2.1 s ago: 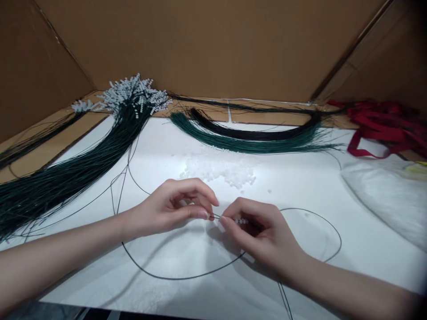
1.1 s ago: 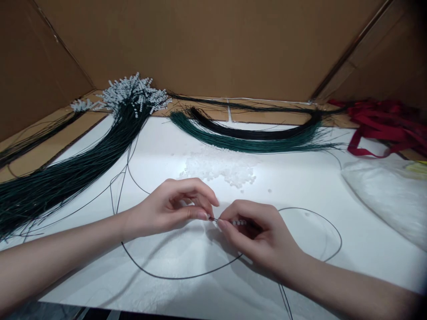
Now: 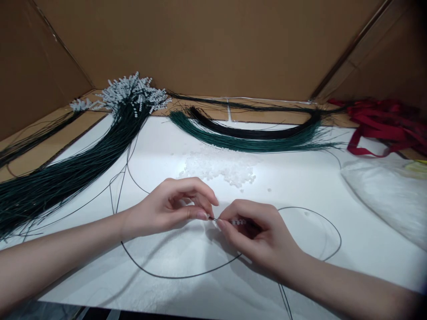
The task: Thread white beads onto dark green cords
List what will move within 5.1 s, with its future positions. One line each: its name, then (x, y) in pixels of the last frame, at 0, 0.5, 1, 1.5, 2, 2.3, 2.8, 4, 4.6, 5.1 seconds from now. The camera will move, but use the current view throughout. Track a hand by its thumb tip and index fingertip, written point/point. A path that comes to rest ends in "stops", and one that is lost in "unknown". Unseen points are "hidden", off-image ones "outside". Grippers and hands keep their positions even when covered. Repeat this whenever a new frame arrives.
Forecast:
left hand: (209, 215)/(214, 207) (208, 214)/(213, 207) (208, 217)/(217, 210) (210, 219)/(220, 214) (206, 220)/(218, 215) (207, 224)/(219, 222) (202, 225)/(216, 217) (198, 183)/(203, 186) (196, 185)/(208, 177) (206, 205)/(213, 201)

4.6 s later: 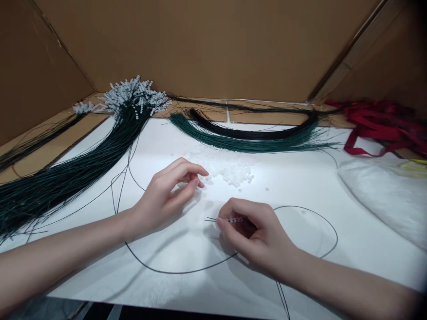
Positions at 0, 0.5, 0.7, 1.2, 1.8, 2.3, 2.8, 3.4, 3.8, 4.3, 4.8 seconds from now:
dark green cord with white beads: (233, 220) (236, 217) (237, 216) (240, 215) (239, 215) (241, 216) (241, 215) (239, 218) stops
small white bead: hidden (210, 199) (207, 209) (209, 212) (207, 208) (209, 210) stops
left hand: (196, 184)/(207, 176) (205, 203)/(212, 198) (206, 209)/(212, 202) (207, 213)/(212, 199) (207, 210)/(210, 197) (209, 213)/(213, 201) stops
right hand: (221, 224)/(225, 234) (223, 219)/(228, 229) (225, 216)/(228, 228) (224, 213)/(229, 225) (224, 211)/(227, 223) (225, 212)/(228, 222) (225, 212)/(228, 224) (223, 217)/(227, 230) stops

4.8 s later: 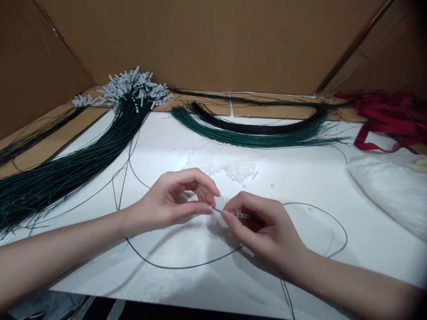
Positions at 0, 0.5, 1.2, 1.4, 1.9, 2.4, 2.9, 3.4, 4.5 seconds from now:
small white bead: (213, 209) (216, 212) (226, 209) hidden hidden hidden hidden hidden hidden
small white bead: hidden hidden hidden hidden hidden (215, 281) (215, 244) (214, 212) (214, 213)
left hand: (211, 211)/(217, 196) (213, 213)/(219, 201) (208, 214)/(223, 203) (208, 213)/(221, 203) (198, 173)/(195, 173) (204, 225)/(202, 226) (222, 293)/(217, 289) (206, 217)/(216, 217) (216, 219)/(219, 203)
right hand: (225, 215)/(228, 227) (226, 216)/(227, 228) (226, 221)/(222, 216) (228, 221)/(223, 220) (224, 219)/(225, 225) (225, 217)/(226, 224) (225, 216)/(227, 224) (225, 212)/(229, 223) (224, 213)/(222, 222)

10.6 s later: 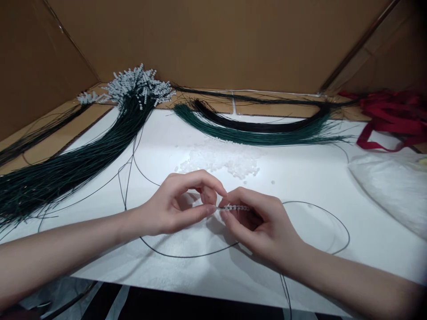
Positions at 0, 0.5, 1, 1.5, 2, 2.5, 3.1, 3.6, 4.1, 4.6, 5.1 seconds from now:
small white bead: hidden hidden hidden (205, 185) (216, 199) (218, 200) stops
left hand: (216, 209)/(225, 197) (212, 205)/(221, 193) (195, 181)/(195, 179) (205, 181)/(205, 185) (218, 196)/(220, 198) (219, 200)/(223, 200) (219, 199)/(222, 198) (221, 200)/(221, 200) (221, 201)/(219, 197) stops
right hand: (227, 215)/(225, 218) (227, 214)/(231, 221) (227, 211)/(228, 219) (227, 209)/(227, 218) (229, 206)/(230, 215) (230, 205)/(232, 214) (229, 205)/(231, 214) (229, 208)/(231, 216) stops

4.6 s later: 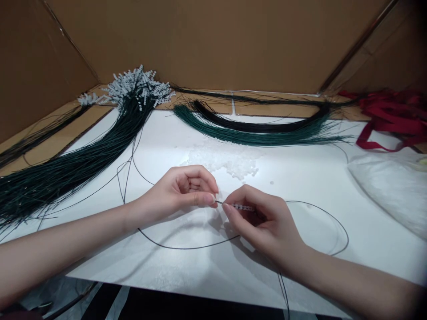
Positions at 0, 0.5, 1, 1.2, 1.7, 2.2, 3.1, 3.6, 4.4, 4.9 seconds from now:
left hand: (218, 201)/(216, 194) (217, 200)/(217, 195) (216, 204)/(219, 195) (217, 203)/(219, 195) (216, 203)/(218, 197) (219, 204)/(219, 198) (218, 205)/(217, 198) (220, 207)/(220, 199) (219, 204)/(220, 202) (217, 207)/(221, 204)

